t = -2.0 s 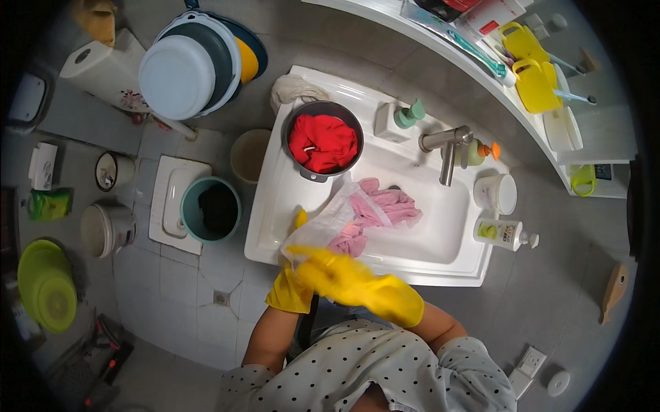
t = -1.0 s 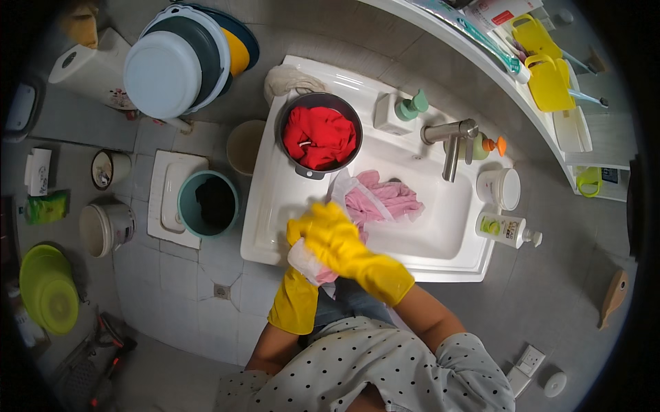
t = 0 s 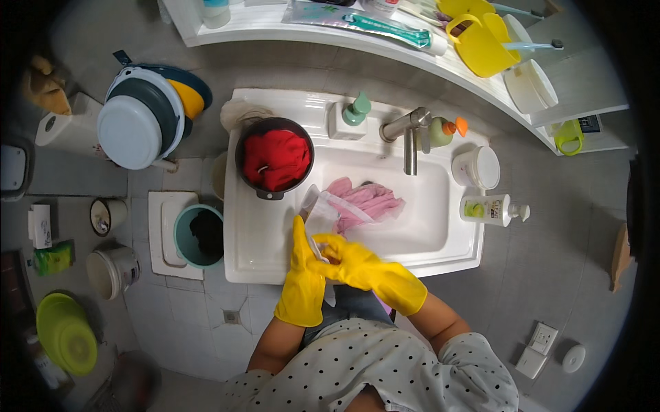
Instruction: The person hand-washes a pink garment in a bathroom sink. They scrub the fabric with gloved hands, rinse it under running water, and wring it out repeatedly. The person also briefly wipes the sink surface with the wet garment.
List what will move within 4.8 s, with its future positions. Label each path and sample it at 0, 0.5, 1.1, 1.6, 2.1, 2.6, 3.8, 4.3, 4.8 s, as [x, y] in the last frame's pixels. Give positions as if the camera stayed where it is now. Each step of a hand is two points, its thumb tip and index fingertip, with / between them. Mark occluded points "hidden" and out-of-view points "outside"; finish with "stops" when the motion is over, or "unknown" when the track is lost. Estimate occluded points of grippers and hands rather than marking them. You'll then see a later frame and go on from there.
pink garment with white band: [351, 208] [347, 209] [353, 211] [371, 207] [393, 233] [355, 222] [329, 217] [342, 222] [349, 234]
dark bowl with red cloth: [275, 157] [275, 157] [275, 157] [275, 157] [275, 157] [275, 157] [445, 240] [474, 244] [474, 238]
left hand: [297, 220]/[332, 225] [310, 208]/[342, 203] [326, 215]/[348, 211] [335, 200]/[353, 194] [387, 212]/[397, 200] [327, 213]/[333, 202] [290, 219]/[297, 221] [303, 227]/[310, 223] [322, 241]/[323, 226]
right hand: [318, 261]/[318, 248] [342, 223]/[335, 212] [329, 214]/[327, 200] [337, 200]/[331, 183] [452, 219]/[441, 201] [629, 235]/[631, 228] [441, 268]/[446, 266] [473, 258]/[467, 260] [372, 210]/[363, 202]

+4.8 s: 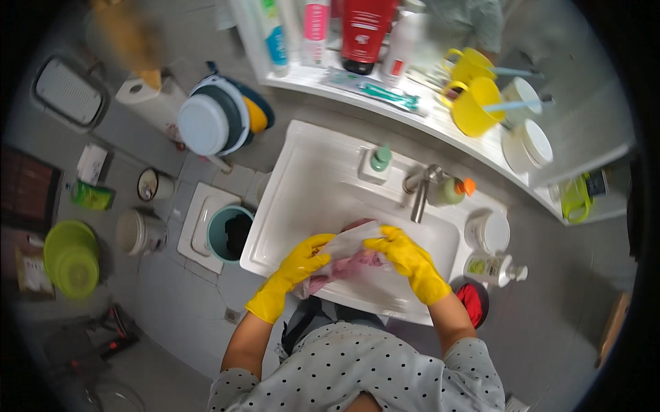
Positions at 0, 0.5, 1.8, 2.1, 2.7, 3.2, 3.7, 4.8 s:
pink garment with white band: [349, 257] [354, 237] [300, 245] [313, 221] [328, 224] [309, 241] [326, 225] [308, 243]
small scrub brush: hidden hidden [290, 209] [315, 179] [308, 182] [302, 185] hidden [304, 200]
left hand: [325, 257]/[331, 247] [299, 276]/[304, 270] [275, 277]/[274, 264] [280, 274]/[278, 261] [292, 269]/[287, 257] [291, 268]/[287, 260] [295, 266]/[290, 267] [294, 265]/[290, 268]
right hand: [372, 242]/[368, 235] [408, 189]/[406, 186] [287, 223]/[284, 217] [307, 192]/[309, 187] [295, 239]/[292, 233] [299, 206]/[293, 199] [300, 237]/[293, 232] [306, 204]/[302, 198]

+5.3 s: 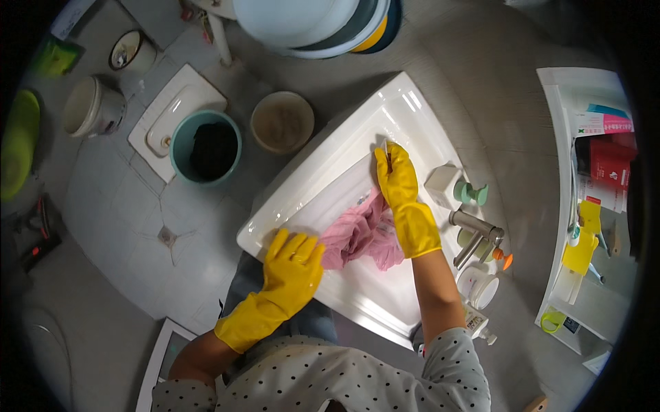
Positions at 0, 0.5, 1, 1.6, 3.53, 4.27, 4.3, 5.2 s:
pink garment with white band: [353, 225] [340, 236] [348, 228] [365, 209] [354, 232] [343, 233] [341, 227] [343, 238]
small scrub brush: [387, 152] [347, 163] [351, 169] [325, 175] hidden [367, 154] [368, 154] [325, 173]
left hand: [318, 267]/[317, 249] [328, 276]/[322, 244] [340, 254]/[335, 220] [337, 261]/[336, 229] [314, 247]/[316, 215] [311, 252]/[312, 214] [312, 253]/[312, 217] [318, 266]/[318, 234]
right hand: [374, 155]/[373, 149] [333, 173]/[334, 163] [346, 189]/[344, 180] [319, 187]/[315, 177] [330, 210]/[331, 201] [339, 183]/[340, 176] [357, 167]/[359, 161] [329, 177]/[328, 166]

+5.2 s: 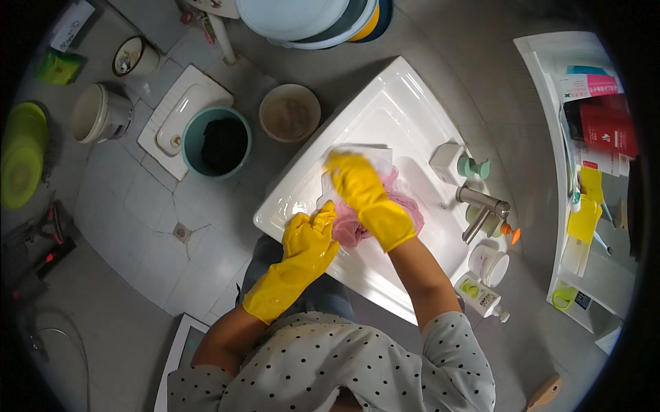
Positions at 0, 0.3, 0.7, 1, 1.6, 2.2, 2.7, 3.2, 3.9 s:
pink garment with white band: [356, 216] [351, 215] [395, 227] [460, 274] [452, 274] [431, 258] [414, 242] stops
left hand: [333, 245]/[332, 213] [331, 194]/[320, 165] [372, 227]/[369, 212] [446, 267]/[449, 256] [464, 263]/[460, 253] [425, 247]/[424, 239] [390, 211]/[392, 218] [390, 213]/[388, 220] [381, 207]/[380, 211]
right hand: [340, 159]/[338, 149] [346, 176]/[357, 139] [399, 234]/[398, 222] [474, 290]/[474, 277] [468, 272]/[470, 251] [444, 256]/[438, 255] [407, 239]/[415, 223] [407, 229]/[409, 215] [395, 231]/[398, 222]

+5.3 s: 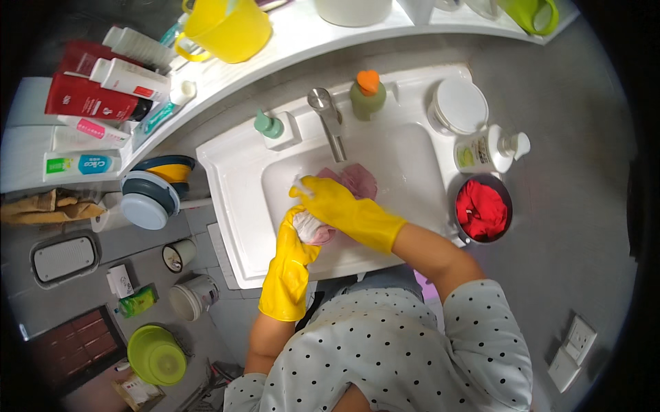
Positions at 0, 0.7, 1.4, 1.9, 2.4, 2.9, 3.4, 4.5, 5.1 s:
pink garment with white band: [332, 201] [306, 217] [281, 233] [261, 235] [248, 243] [257, 251] [248, 231] [275, 237] [291, 224]
left hand: [288, 201]/[311, 203] [291, 234]/[290, 216] [204, 244]/[217, 234] [185, 249]/[201, 235] [155, 280]/[150, 259] [139, 278]/[143, 253] [137, 269]/[139, 247] [255, 275]/[255, 260] [267, 257]/[269, 260]
right hand: [300, 204]/[292, 193] [295, 197]/[281, 193] [312, 177]/[301, 186] [275, 223]/[271, 204] [314, 190]/[306, 182] [306, 200]/[286, 207] [322, 166]/[312, 178] [258, 174]/[264, 172] [258, 184]/[259, 182]

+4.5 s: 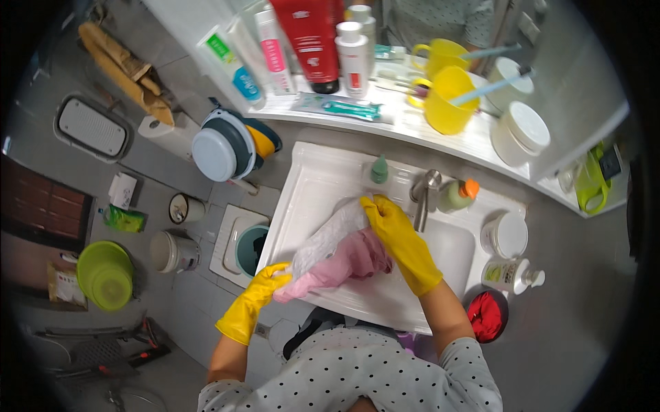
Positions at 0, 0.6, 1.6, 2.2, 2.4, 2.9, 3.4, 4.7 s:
pink garment with white band: [335, 255] [338, 252] [331, 246] [332, 233] [328, 239] [307, 246] [308, 235] [329, 249]
left hand: [288, 275]/[291, 262] [300, 265]/[296, 269] [309, 246]/[309, 227] [337, 245]/[337, 220] [330, 239]/[335, 215] [316, 242]/[305, 221] [305, 230]/[293, 205] [307, 233]/[303, 211]
right hand: [367, 201]/[367, 202] [327, 204]/[327, 202] [361, 209]/[351, 203] [338, 289]/[332, 269] [376, 261]/[374, 245] [376, 241]/[366, 239] [372, 267]/[341, 280] [373, 262]/[356, 270]

